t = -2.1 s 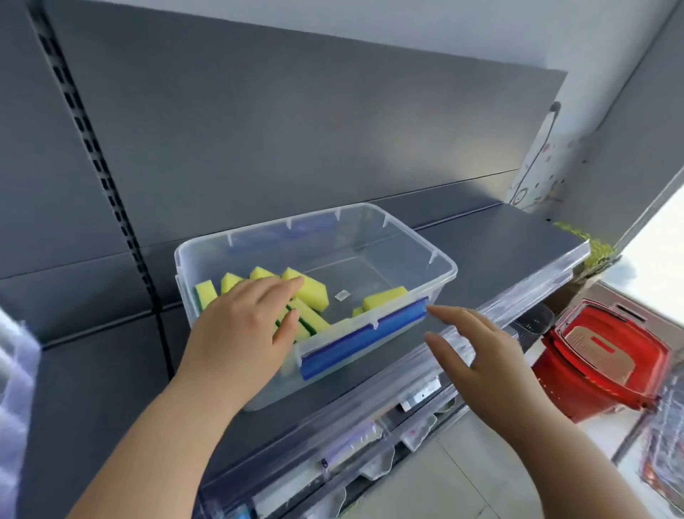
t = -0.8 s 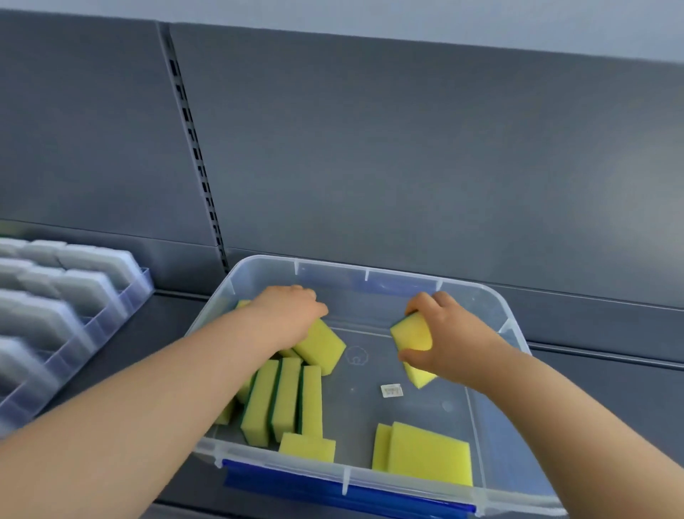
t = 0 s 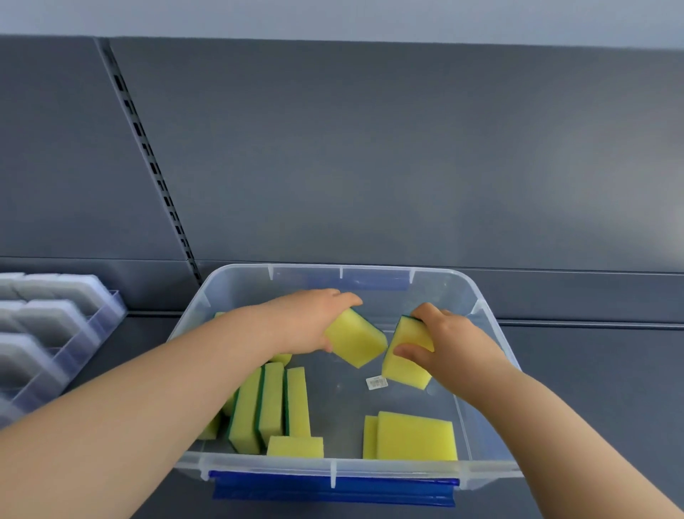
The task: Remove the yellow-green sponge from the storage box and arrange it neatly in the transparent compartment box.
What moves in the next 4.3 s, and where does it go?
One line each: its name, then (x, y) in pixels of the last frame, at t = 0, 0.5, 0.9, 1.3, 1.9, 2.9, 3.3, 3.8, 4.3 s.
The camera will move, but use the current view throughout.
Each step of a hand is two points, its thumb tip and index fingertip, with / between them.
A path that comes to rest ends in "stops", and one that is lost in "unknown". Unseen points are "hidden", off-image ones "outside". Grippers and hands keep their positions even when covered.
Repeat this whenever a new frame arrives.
yellow-green sponge: (408, 353) (416, 328) (331, 376) outside outside outside outside outside outside
yellow-green sponge: (355, 338) (354, 321) (206, 386) outside outside outside outside outside outside
left hand: (336, 345)/(362, 296) (348, 338)/(357, 293) (198, 414)/(193, 354) outside outside outside outside outside outside
right hand: (391, 341)/(412, 319) (414, 329)/(416, 299) (327, 386)/(334, 343) outside outside outside outside outside outside

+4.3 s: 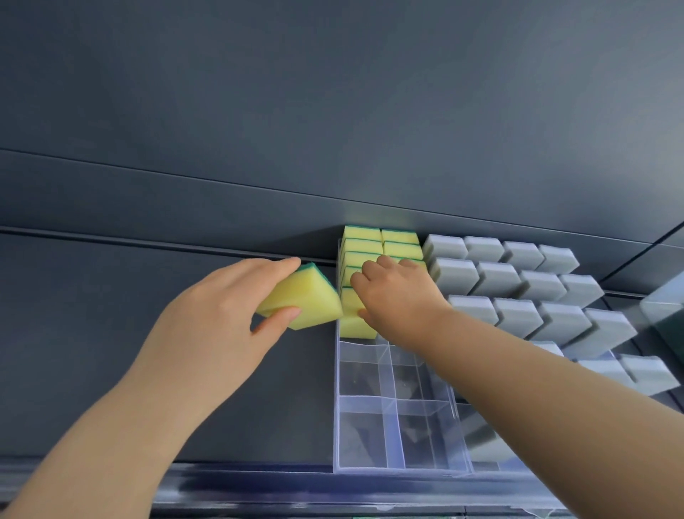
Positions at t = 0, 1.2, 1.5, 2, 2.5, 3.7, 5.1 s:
yellow-green sponge: (356, 315) (366, 297) stops
yellow-green sponge: (302, 299) (369, 331) (369, 331) (374, 334) stops
left hand: (302, 308)/(296, 263) (368, 327)/(372, 295) (356, 336)/(362, 321) (380, 323)/(395, 296) outside outside outside
right hand: (365, 303)/(360, 283) (387, 320)/(371, 279) (381, 330)/(367, 292) (429, 315)/(433, 271) outside outside outside

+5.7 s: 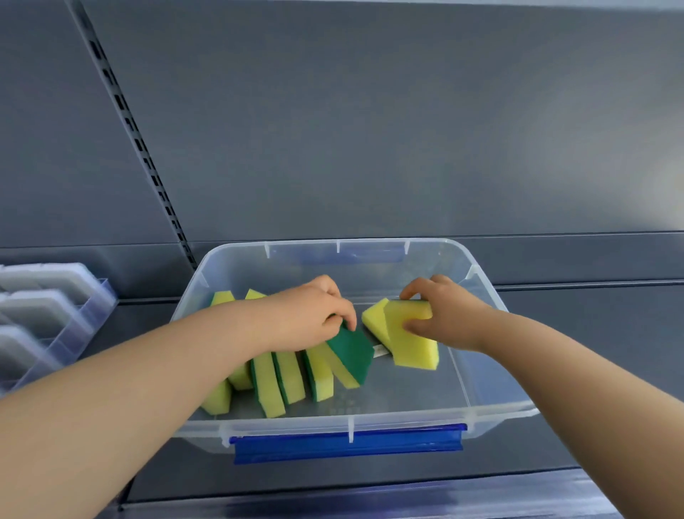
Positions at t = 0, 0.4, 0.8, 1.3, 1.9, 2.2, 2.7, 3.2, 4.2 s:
yellow-green sponge: (411, 334) (390, 339) (385, 320) (395, 321) (272, 461) outside outside outside outside
yellow-green sponge: (346, 355) (342, 354) (333, 331) (301, 305) outside hidden outside outside outside
left hand: (341, 316)/(359, 327) (323, 341)/(352, 324) (344, 327)/(349, 290) (300, 320)/(307, 272) outside/(48, 493) outside outside outside outside
right hand: (403, 323)/(397, 294) (394, 325)/(392, 291) (385, 318)/(375, 286) (400, 321)/(411, 278) (281, 489)/(290, 416) outside outside outside outside

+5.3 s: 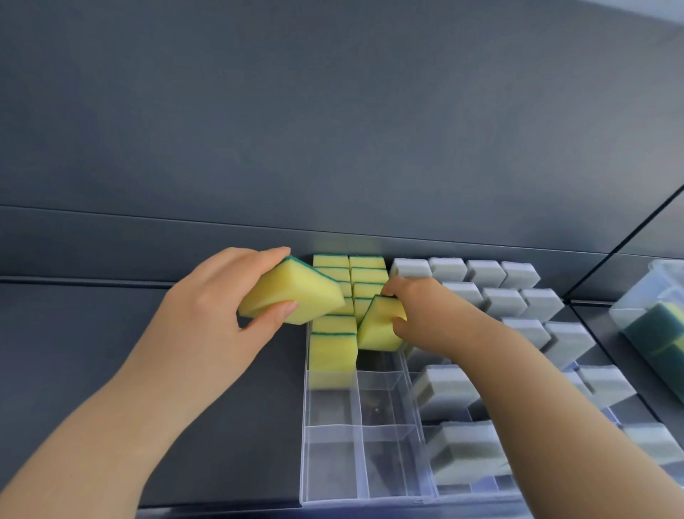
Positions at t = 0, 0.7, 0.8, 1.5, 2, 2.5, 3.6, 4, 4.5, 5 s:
yellow-green sponge: (292, 292) (360, 322) (389, 332) (390, 354) (386, 361) (395, 384) hidden hidden hidden hidden
left hand: (292, 308)/(290, 257) (360, 333)/(364, 282) (394, 336)/(404, 285) (397, 343)/(397, 320) (382, 352)/(379, 341) (364, 391)/(366, 353) outside outside outside outside
right hand: (403, 314)/(383, 291) (395, 301)/(397, 281) (412, 292)/(413, 279) (411, 316)/(397, 300) (402, 325)/(388, 308) (415, 372)/(413, 324) outside outside outside outside

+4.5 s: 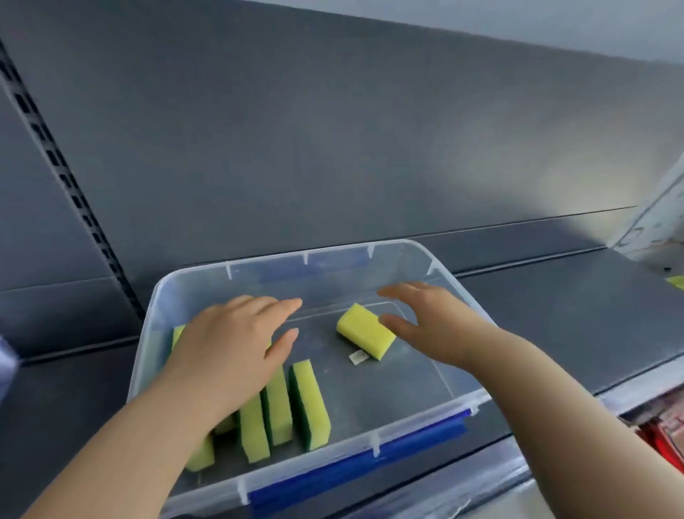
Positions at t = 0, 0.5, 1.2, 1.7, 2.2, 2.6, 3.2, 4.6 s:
yellow-green sponge: (366, 331) (379, 338) (397, 334) (385, 338) (390, 329) (384, 343) (416, 309) hidden
yellow-green sponge: (310, 403) (310, 403) (321, 395) (329, 391) (344, 395) (345, 361) (381, 319) hidden
left hand: (291, 331)/(293, 310) (316, 323)/(313, 299) (294, 372)/(330, 361) (331, 385)/(333, 338) (340, 386)/(335, 359) (346, 365)/(346, 332) (358, 343)/(364, 297) unknown
right hand: (379, 312)/(375, 283) (362, 345)/(342, 318) (389, 329)/(365, 309) (386, 334)/(370, 312) (392, 325)/(377, 300) (398, 346)/(384, 322) (414, 310)/(412, 282) unknown

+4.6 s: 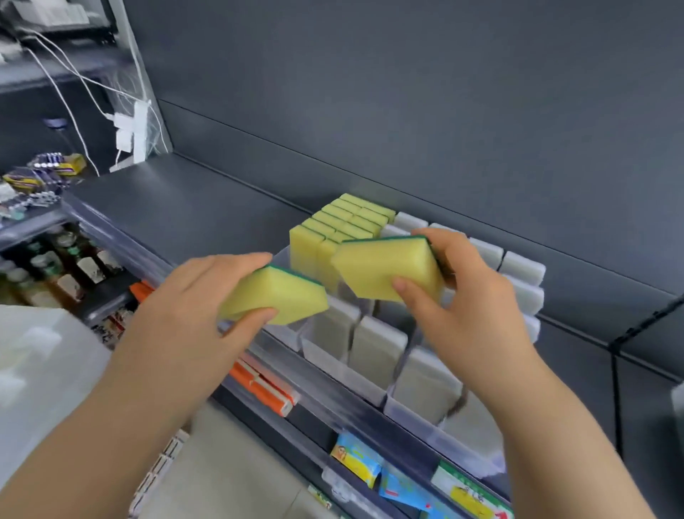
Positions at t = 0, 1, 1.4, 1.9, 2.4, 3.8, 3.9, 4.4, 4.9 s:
yellow-green sponge: (387, 269) (283, 233) (282, 247) (289, 245) hidden hidden hidden hidden hidden
yellow-green sponge: (276, 296) (212, 176) (204, 176) (215, 191) (263, 231) hidden hidden (251, 312) hidden
left hand: (276, 312)/(268, 261) (231, 204)/(246, 181) (220, 201)/(240, 180) (239, 222)/(258, 192) (269, 258)/(292, 235) (286, 253)/(304, 237) (299, 255)/(320, 240) outside outside
right hand: (394, 284)/(405, 237) (289, 234)/(300, 212) (290, 248)/(298, 233) (290, 245)/(308, 228) (291, 252)/(308, 233) (287, 251)/(324, 227) (307, 261)/(349, 236) outside unknown

